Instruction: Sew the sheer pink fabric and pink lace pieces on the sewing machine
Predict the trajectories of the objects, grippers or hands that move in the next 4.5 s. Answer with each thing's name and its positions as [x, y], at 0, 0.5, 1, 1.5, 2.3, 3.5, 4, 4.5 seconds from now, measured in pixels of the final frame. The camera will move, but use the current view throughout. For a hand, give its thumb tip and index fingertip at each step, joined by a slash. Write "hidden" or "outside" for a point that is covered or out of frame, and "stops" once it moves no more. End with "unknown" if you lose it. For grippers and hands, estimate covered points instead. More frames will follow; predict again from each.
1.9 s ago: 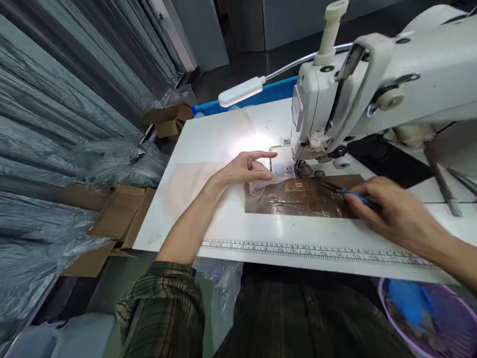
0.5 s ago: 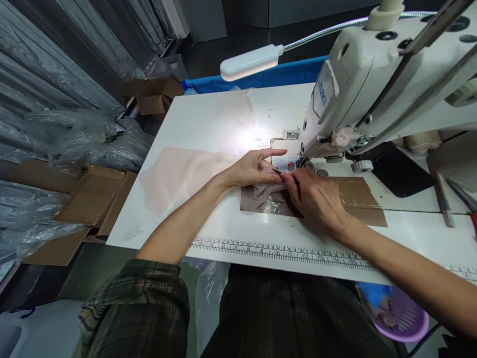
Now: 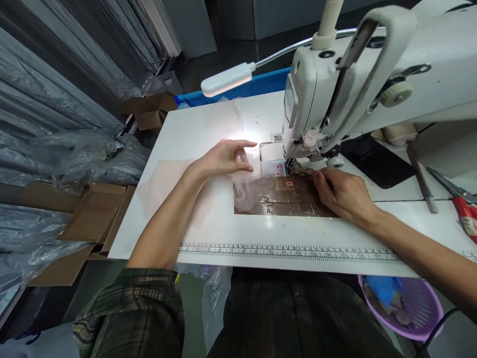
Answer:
blue thread snips: hidden hidden hidden [380, 190] [410, 208] stops
sheer pink fabric piece: [246, 177] [238, 144] [243, 135] [242, 127] stops
sheer pink fabric piece: hidden hidden hidden hidden hidden [190, 183] [162, 180] [320, 317]
left hand: [255, 172]/[259, 150] [239, 131]/[228, 145] [244, 122]/[248, 120] [218, 142]/[222, 135] [198, 161]/[197, 155] [160, 166]/[163, 167] [158, 155]/[151, 145] [326, 303]/[343, 244]
right hand: [316, 175]/[316, 188] [315, 179]/[318, 193] [313, 179]/[316, 188] [359, 191]/[363, 184] [324, 197]/[320, 185] unknown

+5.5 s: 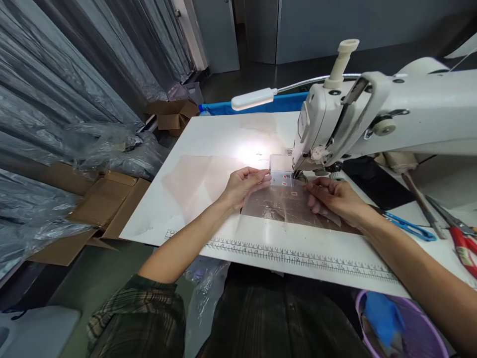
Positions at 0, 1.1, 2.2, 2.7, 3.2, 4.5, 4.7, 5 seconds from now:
sheer pink fabric piece: [283, 199] [300, 201] [277, 199] [276, 202] [276, 201] [280, 201] stops
left hand: [267, 173]/[264, 177] [279, 225]/[291, 199] [267, 196]/[262, 178] [266, 193]/[262, 176] [267, 194]/[263, 176] [285, 201]/[286, 196] [288, 195]/[288, 188] [288, 192]/[293, 181]
right hand: [301, 186]/[309, 198] [308, 194]/[327, 195] [295, 204]/[284, 193] [301, 203]/[285, 197] [302, 202]/[286, 196] [304, 212]/[286, 209] [306, 207]/[289, 202] [307, 204]/[290, 197]

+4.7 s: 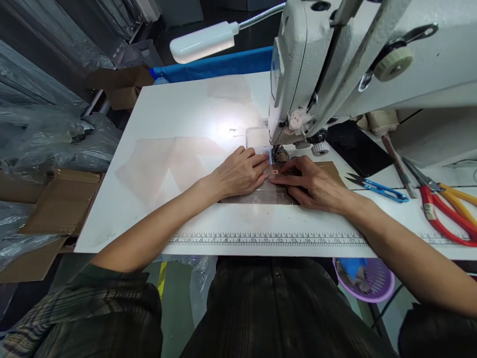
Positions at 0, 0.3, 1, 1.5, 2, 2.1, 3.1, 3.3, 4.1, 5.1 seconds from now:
sheer pink fabric piece: [259, 182] [260, 182] [259, 181] [262, 179] [262, 178] [262, 177] [261, 171] [261, 171] [261, 168] [259, 161]
left hand: [268, 176]/[268, 167] [268, 172]/[273, 159] [268, 175]/[273, 159] [270, 177]/[271, 174] [267, 184]/[272, 172] [267, 183]/[271, 171] [261, 172]/[266, 160] [256, 176]/[261, 172] [268, 196]/[268, 194] [266, 197]/[268, 200]
right hand: [288, 187]/[270, 184] [289, 183]/[270, 178] [288, 183]/[272, 178] [289, 183]/[272, 178] [288, 184]/[271, 174] [288, 184]/[272, 174] [296, 167]/[285, 164] [297, 167]/[284, 164] [288, 182]/[271, 178] [288, 184]/[271, 182]

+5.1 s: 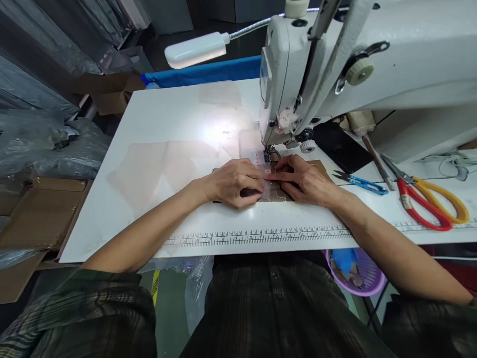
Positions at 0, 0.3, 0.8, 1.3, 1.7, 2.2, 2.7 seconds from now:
sheer pink fabric piece: [252, 161] [248, 157] [247, 153] [246, 150] [245, 145] [242, 138] [238, 134]
left hand: [260, 195]/[262, 198] [259, 199]/[264, 196] [258, 197]/[264, 187] [258, 194]/[265, 179] [258, 188]/[265, 171] [256, 184]/[265, 165] [258, 181]/[264, 162]
right hand: [281, 182]/[265, 181] [280, 182]/[265, 178] [278, 180]/[265, 171] [278, 180]/[264, 169] [279, 180]/[265, 171] [282, 173]/[269, 166] [285, 157]/[279, 161]

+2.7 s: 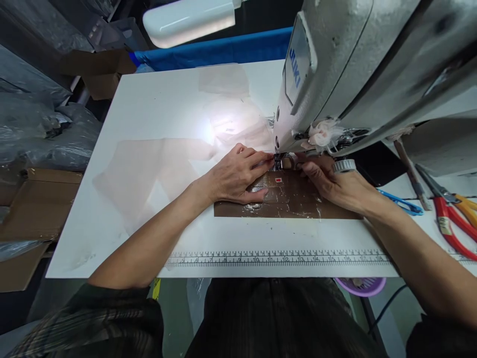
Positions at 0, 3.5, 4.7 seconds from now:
sheer pink fabric piece: [246, 134] [205, 109] [222, 112]
stack of sheer pink fabric: [145, 175] [145, 175] [198, 190]
left hand: [268, 191]/[275, 167] [165, 70]/[181, 75] [154, 188]/[162, 183]
right hand: [303, 167]/[294, 167] [325, 143]/[331, 154] unknown

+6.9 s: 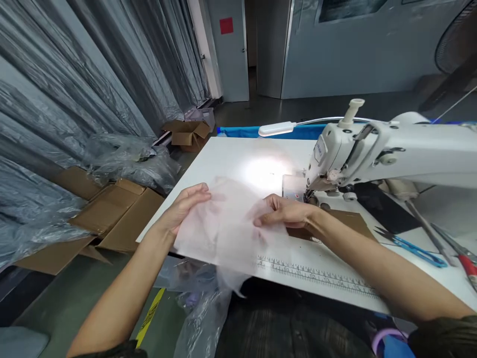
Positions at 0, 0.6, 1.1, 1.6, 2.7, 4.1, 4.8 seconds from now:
sheer pink fabric piece: [272, 163] [272, 163] hidden hidden [280, 157] stops
stack of sheer pink fabric: [224, 227] [243, 207] [246, 198] [246, 198] [234, 204] [230, 191] [230, 191]
left hand: [215, 197]/[200, 198] [233, 177]/[235, 171] unknown
right hand: [255, 226]/[245, 225] [280, 202]/[276, 188] [284, 219]/[273, 204] [281, 222]/[275, 216] [279, 218]/[271, 200] [285, 216]/[278, 211] [286, 216]/[278, 212]

